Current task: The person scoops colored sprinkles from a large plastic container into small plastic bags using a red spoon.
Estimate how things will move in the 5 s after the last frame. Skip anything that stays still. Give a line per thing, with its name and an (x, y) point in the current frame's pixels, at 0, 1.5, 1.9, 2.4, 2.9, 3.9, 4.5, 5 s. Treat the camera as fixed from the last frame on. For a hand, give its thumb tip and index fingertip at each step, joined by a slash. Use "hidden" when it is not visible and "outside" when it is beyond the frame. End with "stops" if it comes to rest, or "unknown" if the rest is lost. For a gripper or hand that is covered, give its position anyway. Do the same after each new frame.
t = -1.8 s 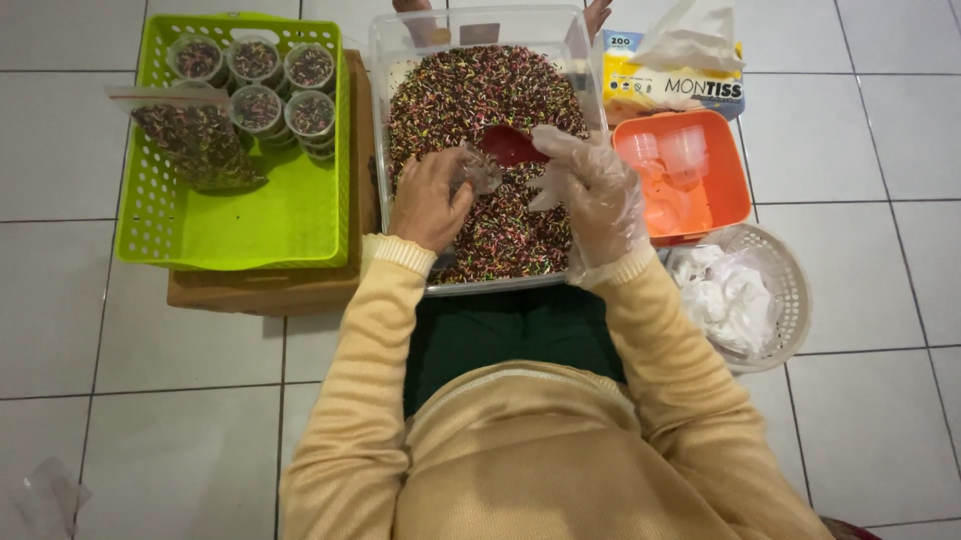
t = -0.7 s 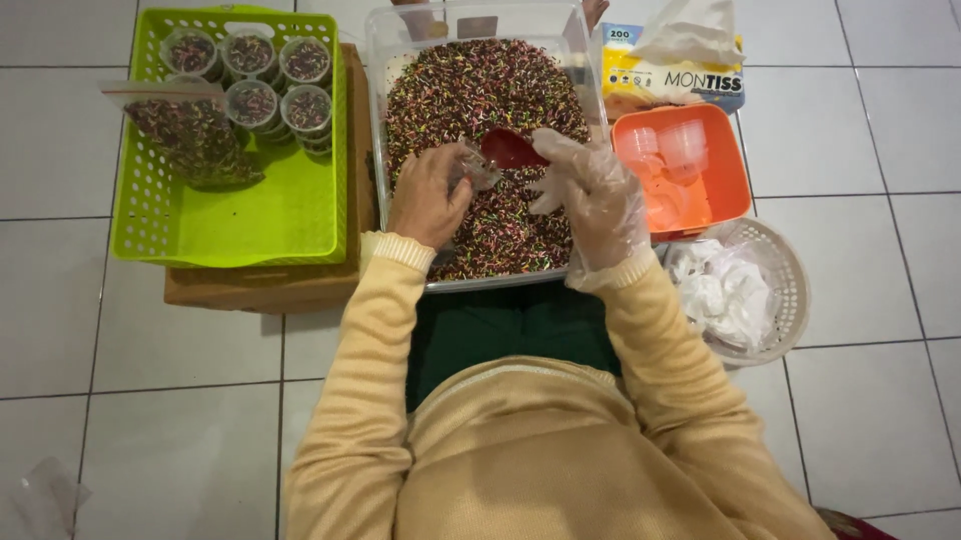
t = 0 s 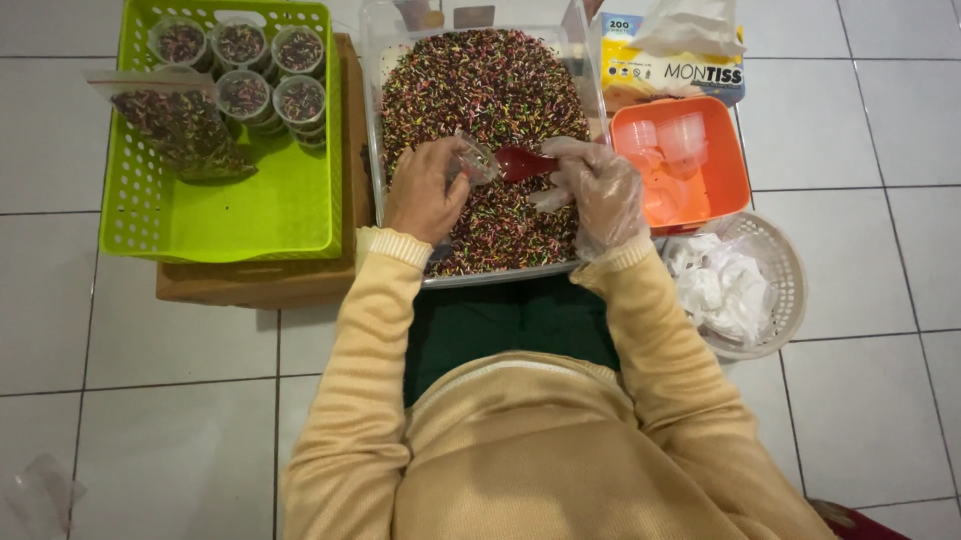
red plastic spoon: (526, 164) (537, 155) (525, 140) (529, 170) (519, 144) (538, 152) (527, 144) (532, 145)

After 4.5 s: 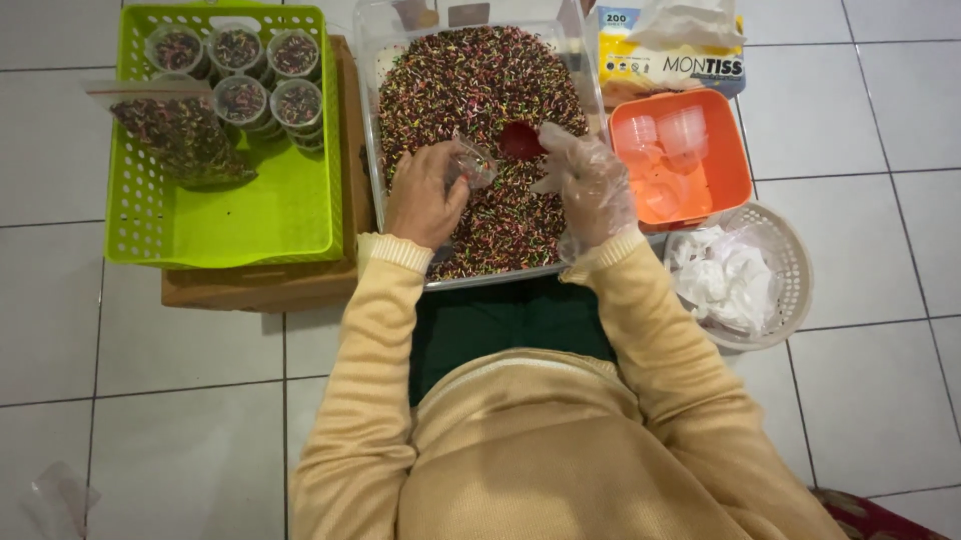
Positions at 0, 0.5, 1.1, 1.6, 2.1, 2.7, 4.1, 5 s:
red plastic spoon: (524, 141) (529, 142) (521, 162) (514, 142) (530, 143) (530, 142) (506, 140) (529, 143)
right hand: (565, 150)/(542, 141) (566, 147)/(550, 130) (550, 164)/(529, 156) (569, 155)/(545, 142) (565, 150)/(544, 140) (575, 144)/(556, 129) (561, 150)/(550, 133) (574, 142)/(557, 126)

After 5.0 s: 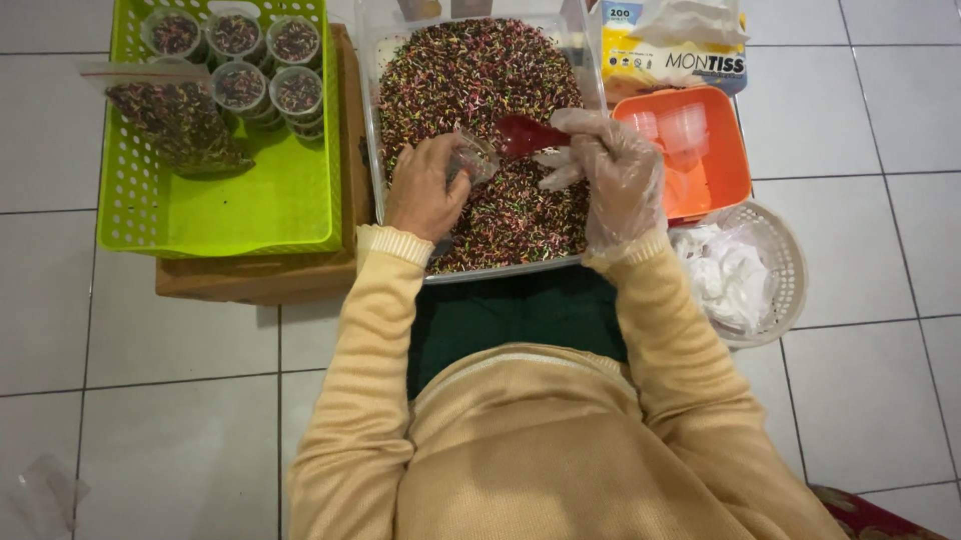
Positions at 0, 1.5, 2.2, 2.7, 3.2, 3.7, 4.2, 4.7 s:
red plastic spoon: (533, 137) (508, 133) (531, 164) (529, 138) (523, 149) (526, 158) (508, 134) (522, 156)
right hand: (578, 137)/(562, 121) (561, 162)/(535, 143) (563, 161)/(549, 144) (575, 154)/(555, 134) (560, 160)/(541, 151) (563, 159)/(553, 141) (563, 160)/(541, 152) (555, 167)/(541, 146)

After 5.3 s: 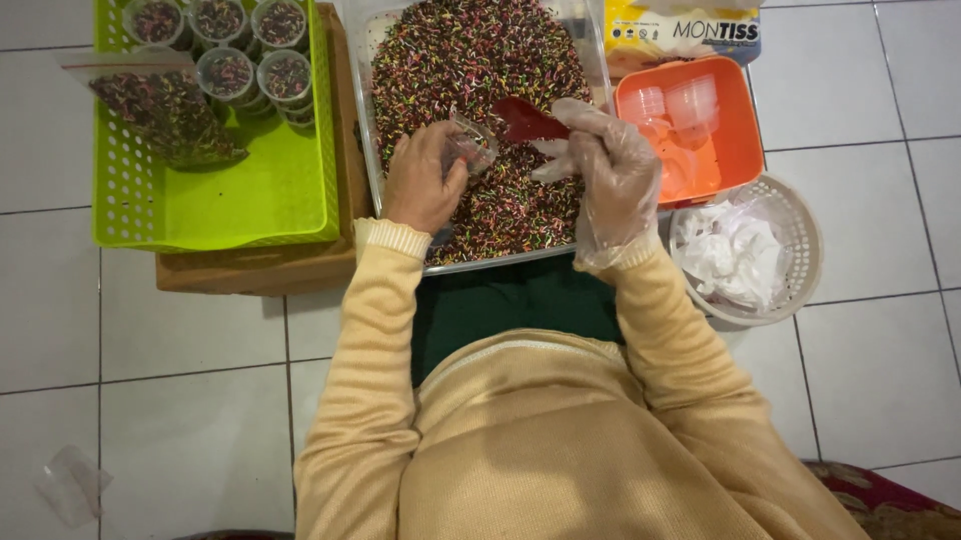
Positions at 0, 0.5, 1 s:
red plastic spoon: (533, 123) (524, 131) (529, 147)
right hand: (578, 136)/(559, 121) (557, 144)/(545, 127) (560, 140)/(549, 127)

